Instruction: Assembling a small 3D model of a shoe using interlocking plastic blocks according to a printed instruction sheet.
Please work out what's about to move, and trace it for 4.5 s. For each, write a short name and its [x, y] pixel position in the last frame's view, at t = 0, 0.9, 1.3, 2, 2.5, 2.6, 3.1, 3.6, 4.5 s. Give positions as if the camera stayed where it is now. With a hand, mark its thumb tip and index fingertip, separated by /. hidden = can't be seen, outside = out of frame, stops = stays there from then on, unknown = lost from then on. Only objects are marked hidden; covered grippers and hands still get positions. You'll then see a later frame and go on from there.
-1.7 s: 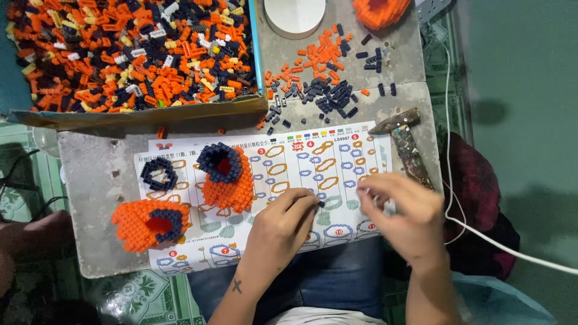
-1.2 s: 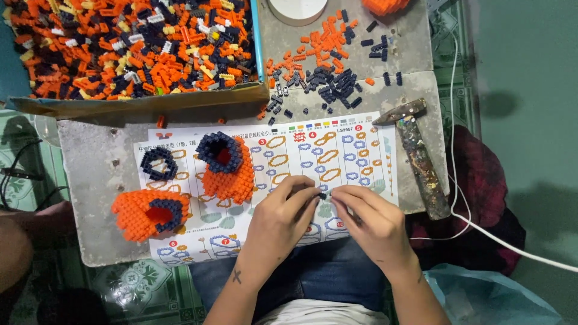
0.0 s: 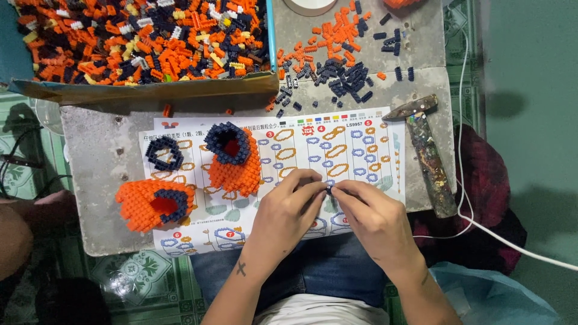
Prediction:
navy block assembly: [328, 190] [328, 189] [327, 189] [327, 192] [325, 194] [325, 193] [339, 205] stops
small navy block: [367, 97] [367, 97] [367, 97] [367, 97] [382, 109] [385, 125] [351, 198] [343, 200] hidden
left hand: [323, 194]/[324, 184] [324, 194]/[325, 184] [327, 198]/[324, 182] [327, 200]/[322, 182] [325, 201]/[326, 191] [325, 202]/[330, 188] [338, 209]/[331, 196] [335, 209]/[329, 201] [337, 209]/[337, 202]
right hand: [340, 198]/[335, 189] [337, 202]/[334, 189] [335, 207]/[333, 191] [381, 111]/[375, 98] [381, 112]/[381, 105] [380, 135]/[392, 123] [353, 205]/[353, 189] [343, 206]/[344, 193] [340, 210]/[344, 201]

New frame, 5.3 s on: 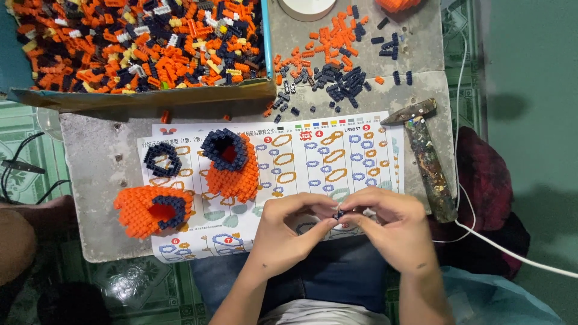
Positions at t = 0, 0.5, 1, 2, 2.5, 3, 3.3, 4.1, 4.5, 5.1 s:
navy block assembly: [339, 214] [323, 200] [321, 203] [327, 205] [328, 204] [332, 209] [334, 212] [331, 211] [329, 206] [325, 185]
small navy block: [367, 87] [367, 88] [368, 89] [334, 196] [330, 197] hidden hidden hidden hidden hidden
left hand: [336, 221]/[337, 206] [321, 205]/[323, 192] [319, 206]/[325, 193] [327, 212]/[328, 203] [328, 212]/[328, 208] [330, 217]/[330, 212] [333, 220]/[334, 212] [331, 219]/[331, 214] [329, 214]/[330, 209] [323, 199]/[317, 187]
right hand: [342, 215]/[345, 211] [362, 99]/[358, 96] [369, 89]/[368, 85] [341, 201]/[336, 189] [337, 203]/[332, 191] [340, 209]/[337, 199] [342, 212]/[340, 202] [340, 213]/[337, 202] [333, 209]/[333, 199] [390, 167]/[396, 150]

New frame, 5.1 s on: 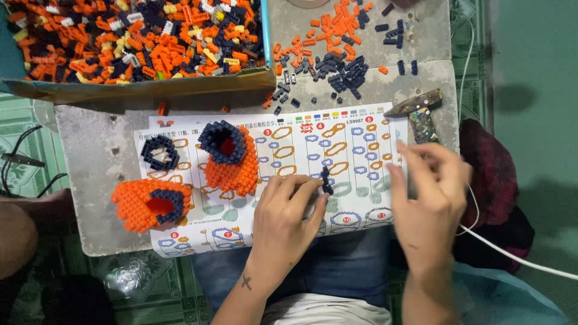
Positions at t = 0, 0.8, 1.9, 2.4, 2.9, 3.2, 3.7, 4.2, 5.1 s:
navy block assembly: [326, 181] [328, 176] [326, 178] [326, 172] [329, 178] [330, 185] [333, 198] [335, 199] [328, 205]
small paint-speckled hammer: [427, 138] [416, 177] [420, 155] stops
small navy block: [401, 67] [401, 67] [401, 67] [401, 67] [402, 70] [401, 80] [353, 200] [342, 201] hidden
left hand: [323, 194]/[318, 183] [327, 189]/[327, 183] [323, 192]/[322, 185] [328, 179]/[323, 165] [326, 184]/[324, 175] [325, 189]/[325, 182] [333, 203]/[336, 195] [332, 205]/[334, 196] [334, 207]/[333, 201]
right hand: [393, 162]/[399, 145] [414, 209]/[414, 188] [413, 192]/[412, 155] [408, 115]/[411, 91] [398, 76]/[405, 63] [393, 83]/[398, 80] [353, 203]/[356, 203] [343, 205]/[348, 203] [341, 209]/[344, 205]

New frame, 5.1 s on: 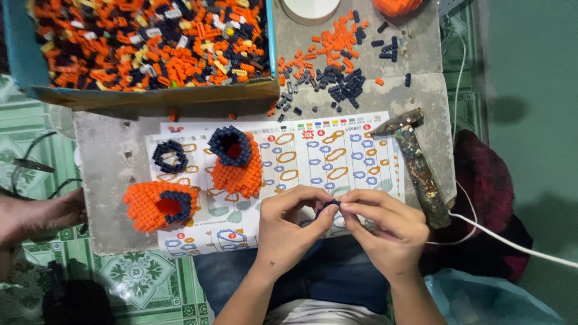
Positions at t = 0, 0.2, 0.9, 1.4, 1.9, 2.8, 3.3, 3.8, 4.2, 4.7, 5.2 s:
navy block assembly: [329, 205] [327, 202] [325, 182] [325, 184] [322, 184] [328, 186] [324, 179] [321, 178] [320, 176] stops
black cloth: hidden hidden hidden hidden hidden [548, 241] [533, 240] [517, 239] [522, 242] [512, 237] [512, 237]
left hand: [335, 206]/[333, 200] [334, 204]/[334, 198] [326, 194]/[319, 175] [326, 195]/[320, 174] [326, 197]/[319, 175] [337, 201]/[324, 176] [330, 195]/[322, 169] [328, 194]/[317, 166] stops
right hand: [342, 209]/[344, 205] [342, 207]/[342, 203] [345, 176]/[341, 166] [339, 187]/[327, 172] outside/[528, 305] [535, 264]/[566, 248] unknown

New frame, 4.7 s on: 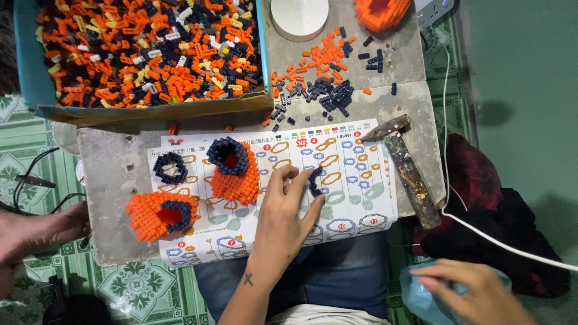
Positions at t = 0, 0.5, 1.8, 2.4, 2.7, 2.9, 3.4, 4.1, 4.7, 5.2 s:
navy block assembly: [314, 181] [315, 179] [314, 183] [312, 190] [312, 186] [309, 189] [326, 201] stops
tiny navy block: hidden hidden hidden hidden [291, 123] [331, 127] [357, 210] [341, 201] [335, 196] [334, 194]
left hand: [321, 197]/[308, 170] [317, 197]/[306, 173] [322, 190]/[314, 167] [319, 189]/[316, 183] [314, 188]/[316, 180] [314, 192]/[316, 183] [326, 200]/[328, 191] stops
right hand: [426, 285]/[415, 276] [343, 210]/[340, 194] [347, 121]/[346, 113] [309, 117]/[311, 105] [292, 122]/[294, 117] [327, 136]/[337, 131] [357, 216]/[358, 209] [344, 202]/[343, 198] [337, 199]/[339, 193] [334, 199]/[338, 193]

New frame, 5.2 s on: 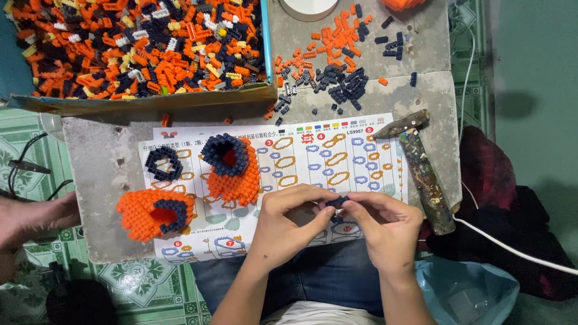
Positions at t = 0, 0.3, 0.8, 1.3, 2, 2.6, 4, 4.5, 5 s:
tiny navy block: hidden hidden hidden hidden hidden hidden [343, 117] [369, 213] [352, 205]
left hand: [334, 208]/[338, 197] [336, 208]/[337, 195] [335, 207]/[336, 197] [340, 220]/[339, 184] [341, 223]/[345, 195] [344, 223]/[342, 194] [327, 205]/[326, 199] [329, 208]/[336, 196] [333, 208]/[338, 194]
right hand: [345, 201]/[349, 196] [347, 202]/[349, 196] [345, 202]/[350, 195] [357, 193]/[358, 189] [358, 200]/[361, 192] [354, 199]/[357, 189] [347, 123]/[349, 111] [369, 215]/[367, 208] [355, 208]/[354, 202]

